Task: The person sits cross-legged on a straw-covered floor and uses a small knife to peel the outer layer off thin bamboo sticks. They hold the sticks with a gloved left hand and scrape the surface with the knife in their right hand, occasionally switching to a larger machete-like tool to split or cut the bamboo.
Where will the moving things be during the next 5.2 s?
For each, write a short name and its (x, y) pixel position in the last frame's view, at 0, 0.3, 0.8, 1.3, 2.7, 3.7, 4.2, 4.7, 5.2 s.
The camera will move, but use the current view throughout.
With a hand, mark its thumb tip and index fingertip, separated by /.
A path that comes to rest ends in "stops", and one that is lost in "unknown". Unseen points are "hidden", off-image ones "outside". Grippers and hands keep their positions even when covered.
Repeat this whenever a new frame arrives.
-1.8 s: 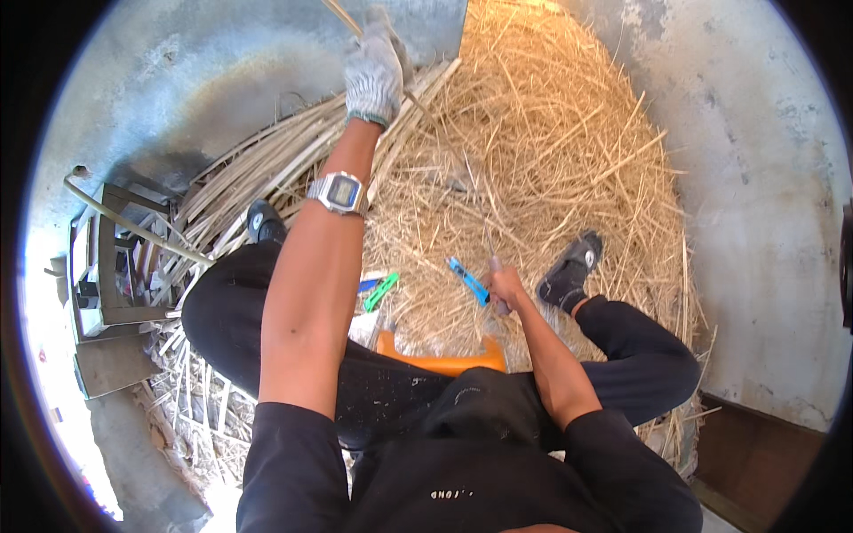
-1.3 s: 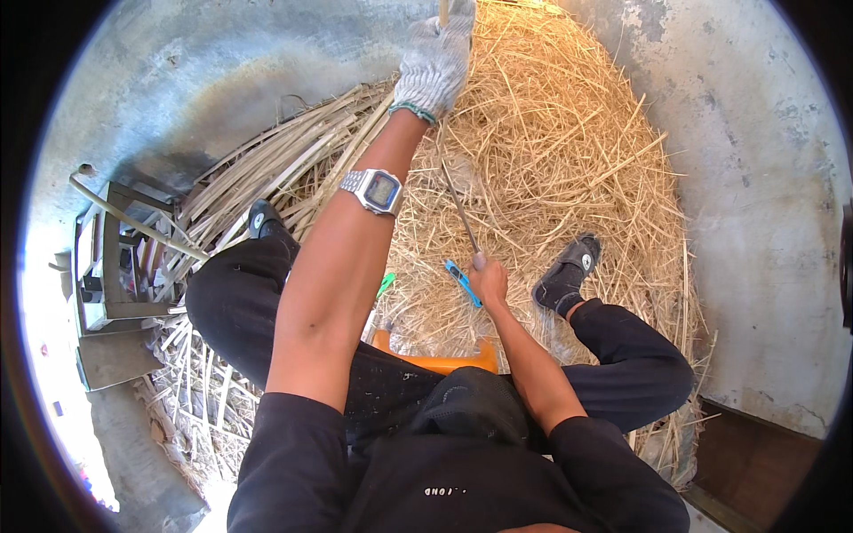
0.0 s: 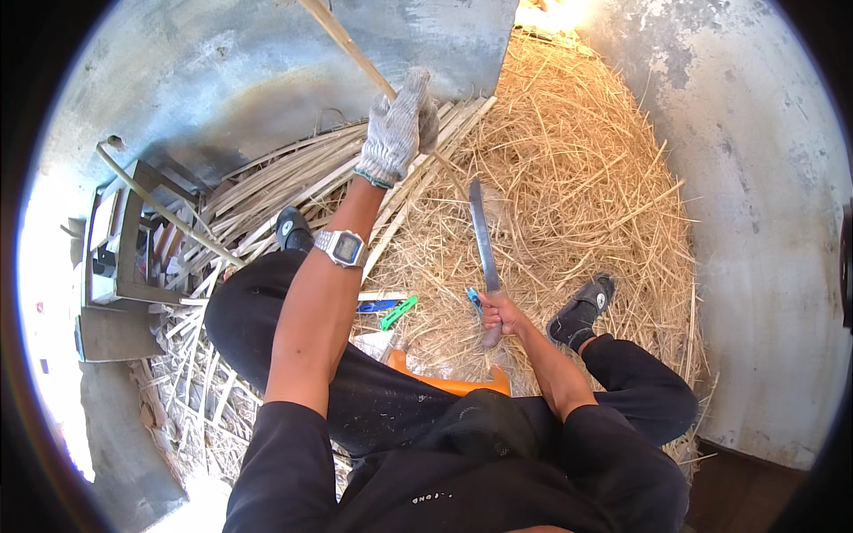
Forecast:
long machete: (485, 256) (487, 232) (589, 173) (512, 264) (499, 223) (517, 232) (504, 274) (508, 270) (523, 234)
thin bamboo stick: (400, 107) (393, 97) (451, 97) (473, 101) (458, 85) (449, 96) (481, 105) (462, 105) (447, 97)
left hand: (419, 67)/(409, 115) (404, 54)/(399, 98) (465, 71)/(471, 90) (491, 85)/(490, 94) (486, 57)/(467, 93) (464, 81)/(458, 84) (488, 67)/(486, 92) (489, 78)/(488, 87) (465, 77)/(470, 72)
right hand: (476, 293)/(488, 304) (468, 277)/(478, 291) (541, 203)/(542, 223) (505, 301)/(506, 308) (493, 278)/(487, 287) (492, 274)/(499, 278) (495, 309)/(494, 316) (503, 296)/(504, 305) (493, 273)/(500, 280)

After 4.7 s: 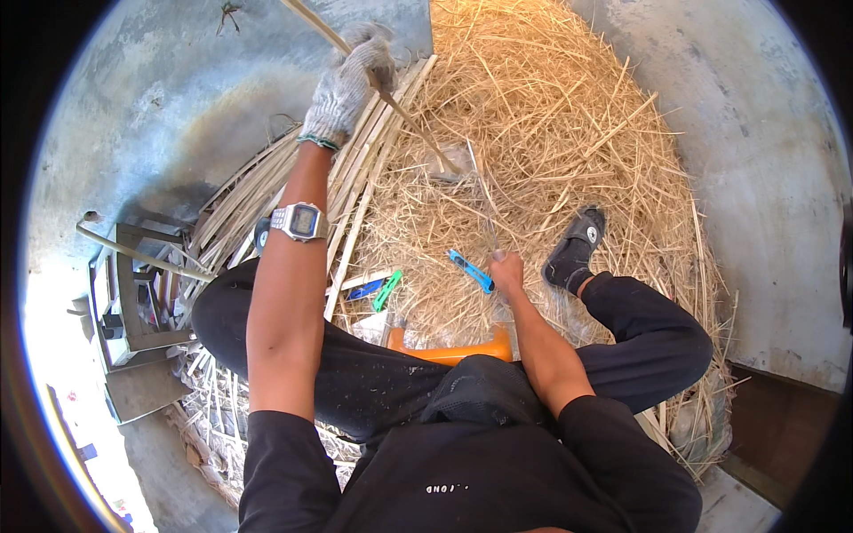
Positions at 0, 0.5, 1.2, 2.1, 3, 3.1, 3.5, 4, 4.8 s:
long machete: (490, 224) (492, 184) (461, 199) (466, 183) (490, 134) (507, 146) (467, 199) (461, 224) (469, 198)
thin bamboo stick: (367, 73) (354, 71) (360, 64) (381, 86) (384, 135) (384, 137) (375, 122) (379, 126) (384, 130)
left hand: (383, 38)/(390, 47) (366, 46)/(369, 40) (359, 15)/(390, 53) (360, 26)/(389, 56) (340, 29)/(351, 61) (339, 33)/(345, 67) (361, 39)/(375, 76) (352, 38)/(365, 62) (334, 62)/(346, 63)
right hand: (491, 251)/(495, 261) (471, 231)/(479, 236) (456, 218)/(465, 243) (477, 191)/(478, 229) (502, 156)/(472, 195) (501, 184)/(473, 211) (476, 206)/(476, 241) (466, 228)/(466, 261) (463, 218)/(468, 239)

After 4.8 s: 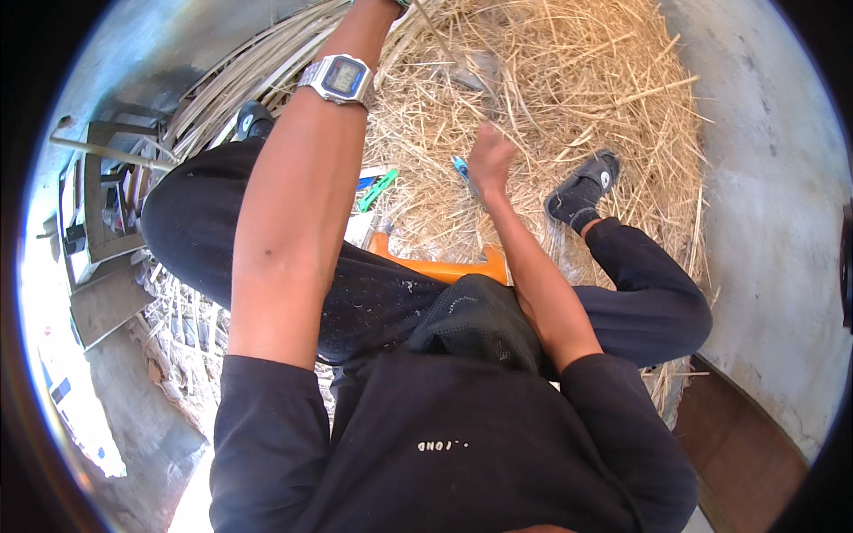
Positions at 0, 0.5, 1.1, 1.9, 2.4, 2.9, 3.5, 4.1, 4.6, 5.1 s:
long machete: (490, 107) (512, 55) (501, 72) (543, 58) (533, 71) (474, 115) (467, 122) (470, 111) (492, 89) (482, 97)
thin bamboo stick: (421, 11) (396, 9) (429, 21) (466, 5) outside outside outside outside (414, 6) outside
right hand: (480, 126)/(479, 149) (508, 82)/(488, 115) (508, 96)/(494, 136) (546, 85)/(517, 118) (533, 92)/(508, 126) (480, 125)/(475, 162) (475, 136)/(471, 172) (480, 137)/(478, 170) (483, 121)/(471, 148) (487, 125)/(485, 160)

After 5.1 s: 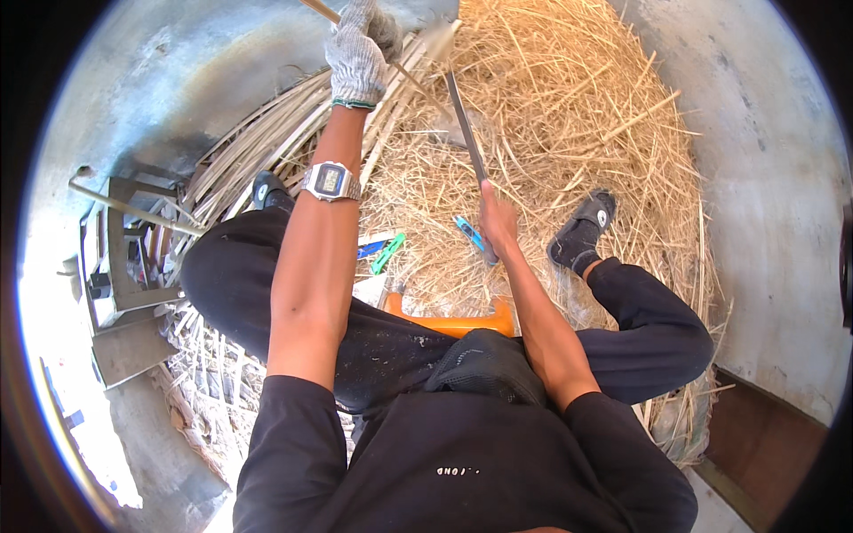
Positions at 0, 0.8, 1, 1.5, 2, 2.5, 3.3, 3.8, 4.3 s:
long machete: (476, 157) (495, 132) (488, 157) (499, 137) (495, 121) (489, 151) (488, 177) (482, 190) (491, 158)
thin bamboo stick: (367, 43) (384, 37) (405, 24) (418, 17) (409, 20) (392, 21) (386, 20) (393, 22) (404, 24)
left hand: (353, 5)/(374, 17) outside/(406, 19) outside/(409, 13) outside outside outside/(403, 2) outside/(398, 3) outside/(402, 2) outside/(415, 5)
right hand: (484, 183)/(485, 217) (499, 161)/(492, 195) (492, 178)/(493, 209) (504, 164)/(501, 201) (492, 169)/(484, 204) (498, 167)/(488, 202) (499, 178)/(495, 210) (485, 199)/(490, 225) (506, 168)/(504, 206)

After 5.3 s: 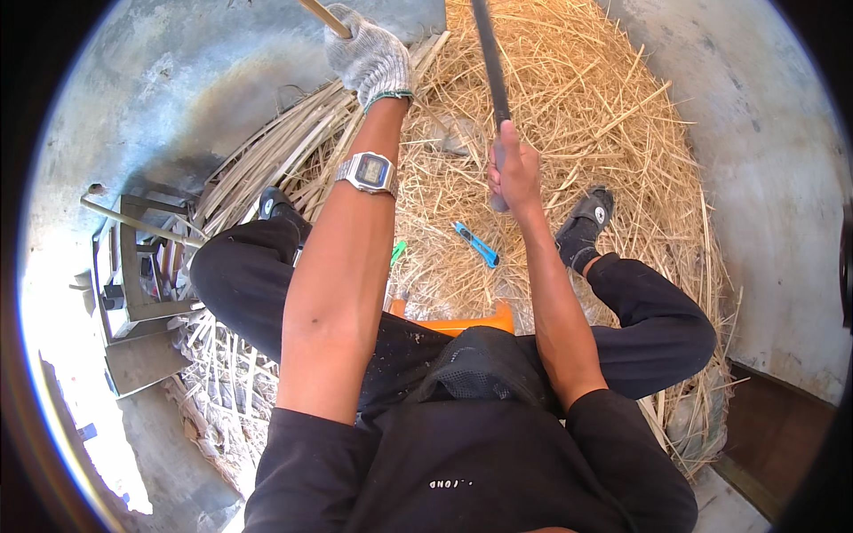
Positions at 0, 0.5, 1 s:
long machete: (498, 96) (485, 195) (478, 145)
thin bamboo stick: (360, 48) (341, 59) (333, 60)
left hand: (337, 14)/(362, 25) (315, 26)/(342, 32) (350, 20)/(346, 39)
right hand: (505, 130)/(497, 171) (494, 199)/(493, 232) (488, 175)/(483, 211)

